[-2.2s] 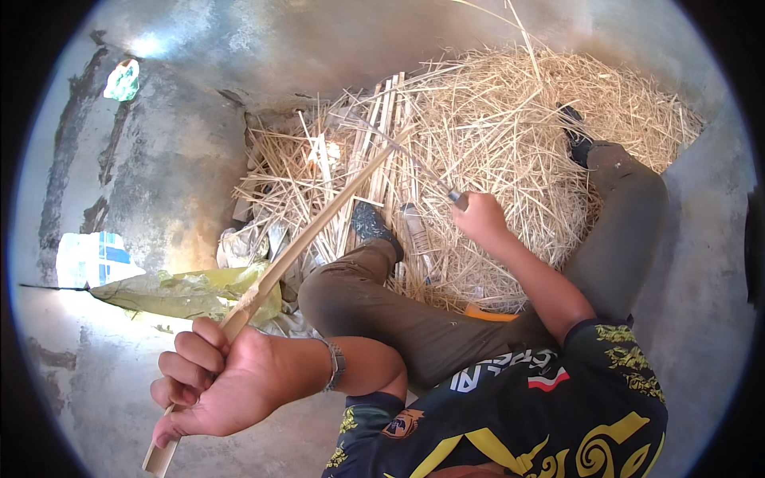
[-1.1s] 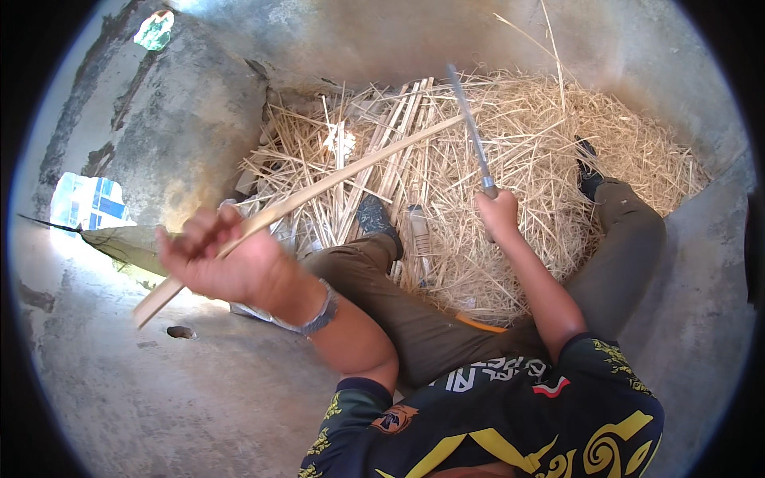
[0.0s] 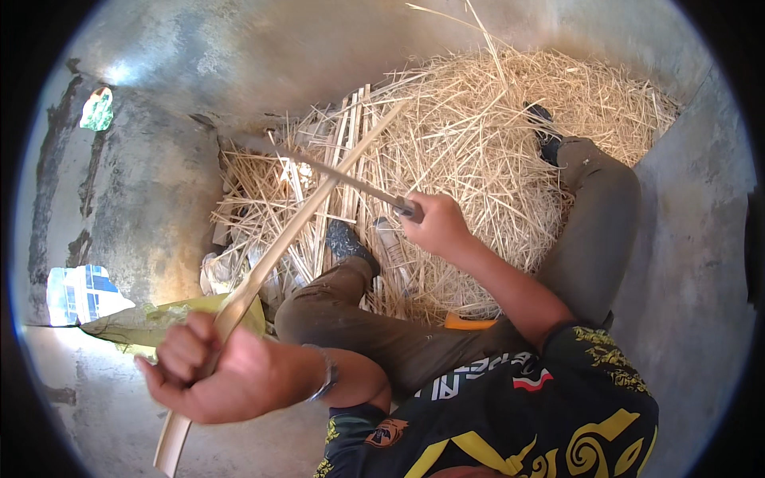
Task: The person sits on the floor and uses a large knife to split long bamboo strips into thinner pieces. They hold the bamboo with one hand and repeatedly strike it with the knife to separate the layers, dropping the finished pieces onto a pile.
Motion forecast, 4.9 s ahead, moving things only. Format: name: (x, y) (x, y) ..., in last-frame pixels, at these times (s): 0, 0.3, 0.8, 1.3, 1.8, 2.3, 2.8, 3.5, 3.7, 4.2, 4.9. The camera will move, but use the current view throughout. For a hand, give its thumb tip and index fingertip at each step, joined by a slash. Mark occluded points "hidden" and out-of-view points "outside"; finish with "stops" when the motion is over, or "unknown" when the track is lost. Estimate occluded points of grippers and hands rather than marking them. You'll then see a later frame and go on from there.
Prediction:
long bamboo strip: (281, 245) (265, 284) (300, 290) (272, 338) (320, 306) (338, 302) (301, 310) (252, 264) (320, 193) (450, 106) (347, 254)
large knife with wooden handle: (353, 182) (366, 198) (425, 186) (470, 147) (440, 134) (478, 109) (468, 127) (333, 228) (354, 180) (475, 51) (479, 185)
left hand: (139, 374)/(189, 397) (150, 421)/(191, 440) outside (164, 463)/(197, 469) (168, 460)/(198, 470) (170, 455)/(196, 464) (160, 449)/(189, 455) (139, 263)/(159, 236) (215, 204)/(220, 199) (419, 224)/(425, 183) (354, 275)/(360, 213)
right hand: (410, 215)/(409, 216) (412, 222)/(416, 223) (447, 198)/(452, 199) (455, 181)/(466, 187) (435, 172)/(441, 173) (464, 152)/(470, 156) (445, 159)/(467, 164) (377, 283)/(388, 267) (365, 242)/(381, 234) (427, 63)/(434, 70) (465, 193)/(465, 194)

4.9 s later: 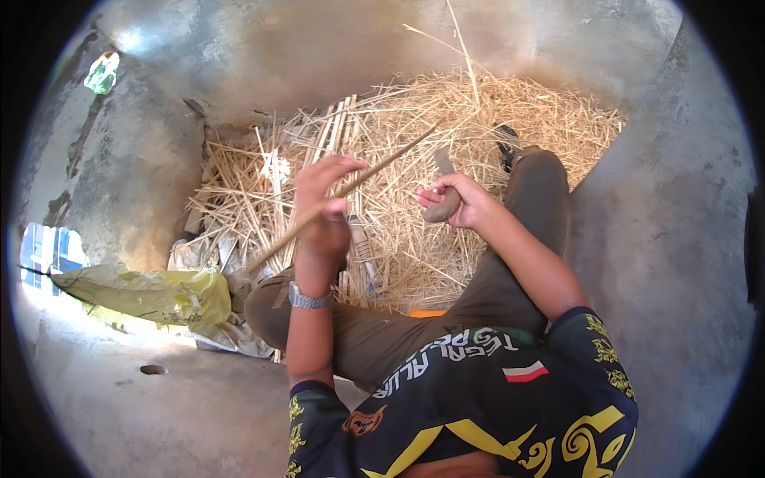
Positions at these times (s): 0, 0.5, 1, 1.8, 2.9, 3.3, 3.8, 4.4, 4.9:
long bamboo strip: (341, 195) (284, 160) (477, 285) (492, 216) (286, 142) (270, 150) (271, 143) (264, 160) (265, 167)
large knife with wooden handle: (447, 179) (457, 197) (408, 178) (467, 253) (376, 189) (364, 182) (355, 185) (348, 175) (377, 168)
left hand: (346, 207)/(354, 167) (238, 143)/(267, 112) (492, 254)/(493, 204) (463, 226)/(460, 213) (193, 126)/(252, 107) (177, 114)/(209, 105) (194, 99)/(186, 76) (194, 108)/(163, 90) (192, 107)/(139, 99)
right hand: (434, 185)/(434, 187) (446, 214)/(453, 212) (437, 234)/(442, 234) (443, 234)/(447, 235) (399, 242)/(409, 247) (397, 242)/(405, 247) (389, 253)/(398, 259) (392, 246)/(403, 250) (396, 232)/(404, 238)

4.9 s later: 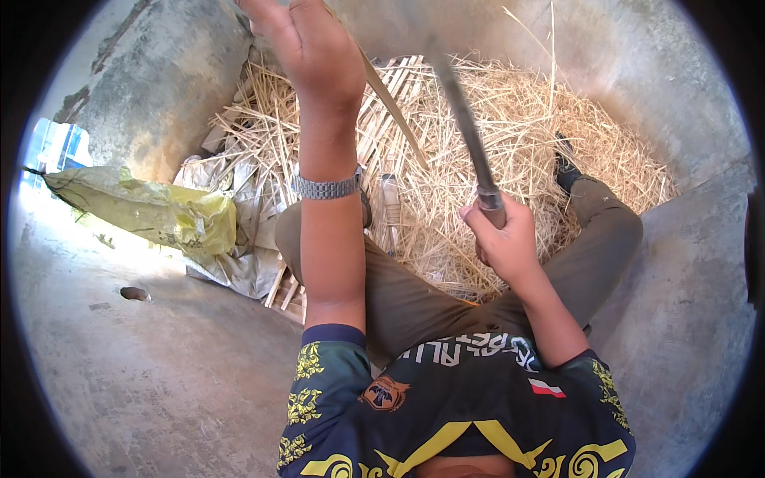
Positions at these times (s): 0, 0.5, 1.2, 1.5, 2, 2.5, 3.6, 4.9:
long bamboo strip: (377, 86) (380, 90) (411, 120) (403, 115) (390, 118) (387, 125) hidden (356, 117)
large knife with wooden handle: (470, 137) (484, 135) (446, 160) (527, 121) (537, 122) (510, 135) (441, 175) (429, 176)
left hand: outside outside outside outside (297, 8)/outside (281, 17)/outside (290, 19)/(260, 8) (266, 11)/(280, 2)
right hand: (469, 211)/(473, 220) (461, 223)/(467, 233) (465, 235)/(469, 241) (468, 195)/(475, 205) (480, 191)/(483, 197) (485, 210)/(494, 221) (466, 240)/(474, 246) (450, 217)/(456, 226)

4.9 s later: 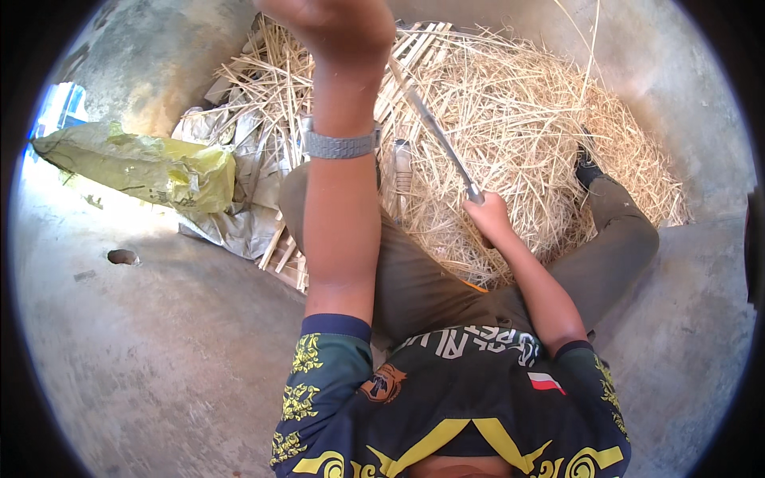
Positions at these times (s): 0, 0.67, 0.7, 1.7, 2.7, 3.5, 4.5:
long bamboo strip: (398, 74) (422, 73) (424, 74) (401, 43) (401, 75) (421, 61) (400, 66)
large knife with wooden handle: (448, 149) (486, 110) (464, 132) (460, 165) (536, 101) (466, 168) (462, 158)
right hand: (466, 195)/(470, 206) (460, 169)/(465, 179) (460, 176)/(464, 185) (473, 206)/(476, 212) (484, 152)/(487, 161) (467, 194)/(471, 201) (467, 194)/(472, 198)

